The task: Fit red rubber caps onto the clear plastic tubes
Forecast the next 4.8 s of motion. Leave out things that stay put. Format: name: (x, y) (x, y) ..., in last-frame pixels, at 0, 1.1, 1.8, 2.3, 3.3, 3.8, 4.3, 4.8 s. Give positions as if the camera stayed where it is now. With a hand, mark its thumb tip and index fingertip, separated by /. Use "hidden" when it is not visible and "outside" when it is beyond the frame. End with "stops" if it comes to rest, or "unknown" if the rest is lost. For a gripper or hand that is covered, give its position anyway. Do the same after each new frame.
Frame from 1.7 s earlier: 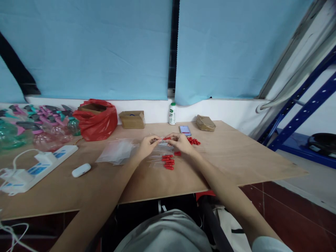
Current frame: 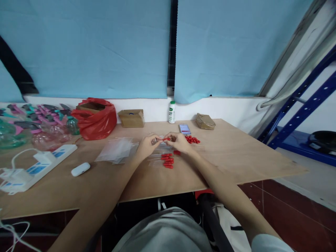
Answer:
red rubber cap: (165, 139) (170, 135) (163, 136) (162, 139) (162, 137) (164, 139) (172, 142) (171, 141)
clear plastic tube: (158, 139) (157, 135) (154, 138) (154, 138) (154, 138) (156, 140) (164, 142) (163, 143)
left hand: (162, 141)/(162, 140) (160, 135)/(160, 136) (145, 129)/(148, 136) (146, 131)/(148, 138) stops
right hand: (164, 141)/(164, 140) (166, 137)/(166, 136) (163, 140)/(163, 137) (163, 140)/(164, 139) (164, 139)/(163, 139) (163, 141)/(165, 140) (170, 145)/(170, 145) (169, 143)/(170, 142)

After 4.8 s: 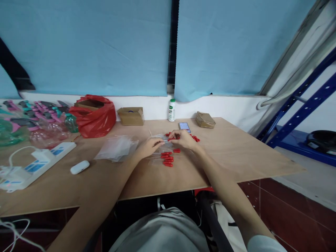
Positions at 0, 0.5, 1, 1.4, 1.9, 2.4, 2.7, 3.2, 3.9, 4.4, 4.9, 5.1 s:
red rubber cap: (170, 139) (169, 135) (168, 137) (172, 145) (174, 148) (175, 150) (175, 150) (175, 150) hidden hidden hidden hidden
clear plastic tube: (162, 141) (160, 136) (160, 137) (163, 144) (164, 148) (165, 151) hidden hidden hidden hidden hidden hidden
left hand: (165, 144)/(164, 146) (161, 137)/(162, 138) (160, 137)/(162, 140) (163, 142)/(163, 145) (161, 149)/(161, 148) (159, 149)/(159, 150) (159, 149)/(157, 150) (158, 141)/(160, 139) stops
right hand: (168, 142)/(169, 140) (169, 138)/(169, 136) (168, 138)/(169, 139) (170, 146)/(169, 146) (171, 147)/(175, 150) (173, 137)/(175, 141) (180, 132)/(178, 132) (173, 131)/(169, 128) (170, 135)/(167, 133) (175, 133)/(172, 131) (176, 133)/(176, 131) (176, 131)/(176, 130)

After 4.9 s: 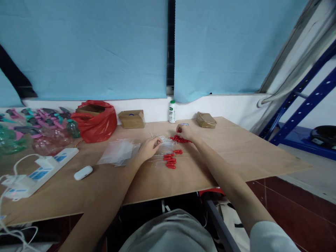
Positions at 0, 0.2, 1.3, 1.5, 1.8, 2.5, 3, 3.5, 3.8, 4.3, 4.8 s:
red rubber cap: (178, 131) (179, 130) (167, 136) (167, 136) (167, 137) (167, 137) (163, 138) (163, 138) (164, 140) (163, 141) (162, 138)
clear plastic tube: (159, 141) (159, 141) (160, 137) (159, 137) (160, 138) (158, 137) (156, 138) (156, 138) (156, 139) (155, 139) (153, 137)
left hand: (160, 144)/(162, 143) (160, 144)/(161, 143) (160, 138)/(162, 140) (161, 138)/(161, 140) (162, 139)/(162, 140) (150, 129)/(159, 134) (144, 131)/(150, 139) (144, 131)/(148, 138) (145, 131)/(149, 138) (146, 130)/(150, 138) (140, 129)/(144, 137)
right hand: (178, 134)/(177, 132) (178, 132)/(177, 131) (166, 140)/(167, 138) (166, 139)/(168, 137) (166, 139)/(165, 135) (165, 137)/(166, 138) (162, 142)/(163, 139) (162, 141)/(161, 140) (161, 141)/(162, 141) (162, 142)/(162, 142) (161, 141)/(161, 138)

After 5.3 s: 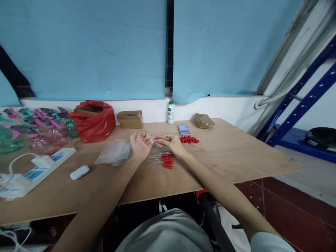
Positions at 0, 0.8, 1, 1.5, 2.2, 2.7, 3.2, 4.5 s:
red rubber cap: (158, 139) (159, 139) (159, 139) (159, 140) (160, 140) (162, 139) (171, 145) hidden
clear plastic tube: (150, 138) (151, 139) (151, 139) (152, 140) (153, 140) (155, 140) (163, 145) hidden
left hand: (136, 130)/(140, 138) (140, 132)/(144, 139) (140, 132)/(144, 139) (143, 133)/(146, 139) (145, 133)/(149, 139) (144, 133)/(151, 137) (157, 141)/(157, 141) (160, 147)/(159, 146)
right hand: (158, 142)/(158, 140) (158, 142)/(159, 141) (158, 142)/(159, 141) (159, 142)/(159, 143) (160, 141)/(160, 141) (161, 140)/(161, 139) (171, 147)/(170, 147) (175, 136)/(170, 132)

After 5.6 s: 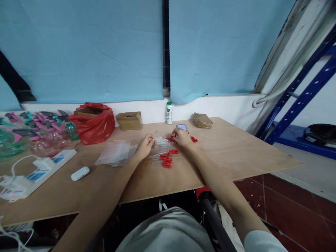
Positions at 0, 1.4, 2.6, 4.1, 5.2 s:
red rubber cap: (173, 135) (162, 137) (159, 143) (157, 144) (159, 141)
left hand: (155, 139)/(154, 139) (145, 132)/(152, 137) (139, 132)/(145, 142) (136, 132)/(143, 144) (139, 131)/(146, 139)
right hand: (175, 137)/(173, 134) (161, 140)/(161, 137) (157, 144)/(158, 142) (155, 145)/(157, 146) (156, 143)/(159, 143)

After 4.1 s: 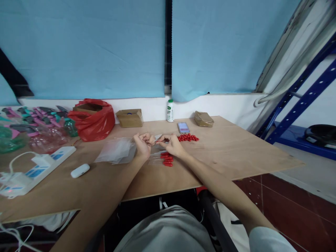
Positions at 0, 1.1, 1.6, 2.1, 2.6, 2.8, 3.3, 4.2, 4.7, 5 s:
red rubber cap: (158, 142) (160, 139) (159, 139) (167, 134) (167, 135) (165, 134) (165, 135) stops
clear plastic tube: (150, 141) (152, 138) (151, 138) (157, 135) (159, 135) (157, 134) (157, 136) stops
left hand: (136, 129)/(143, 141) (140, 129)/(147, 137) (140, 129)/(145, 137) (155, 136)/(153, 130) (160, 137)/(161, 136) (160, 135)/(161, 136) (161, 137)/(161, 139) stops
right hand: (156, 143)/(158, 144) (157, 141)/(160, 141) (157, 141)/(157, 139) (163, 134)/(163, 136) (162, 136)/(166, 134) (163, 136)/(165, 134) (164, 136)/(164, 135) (165, 137)/(164, 138) (164, 139)/(164, 136) (164, 139)/(164, 139)

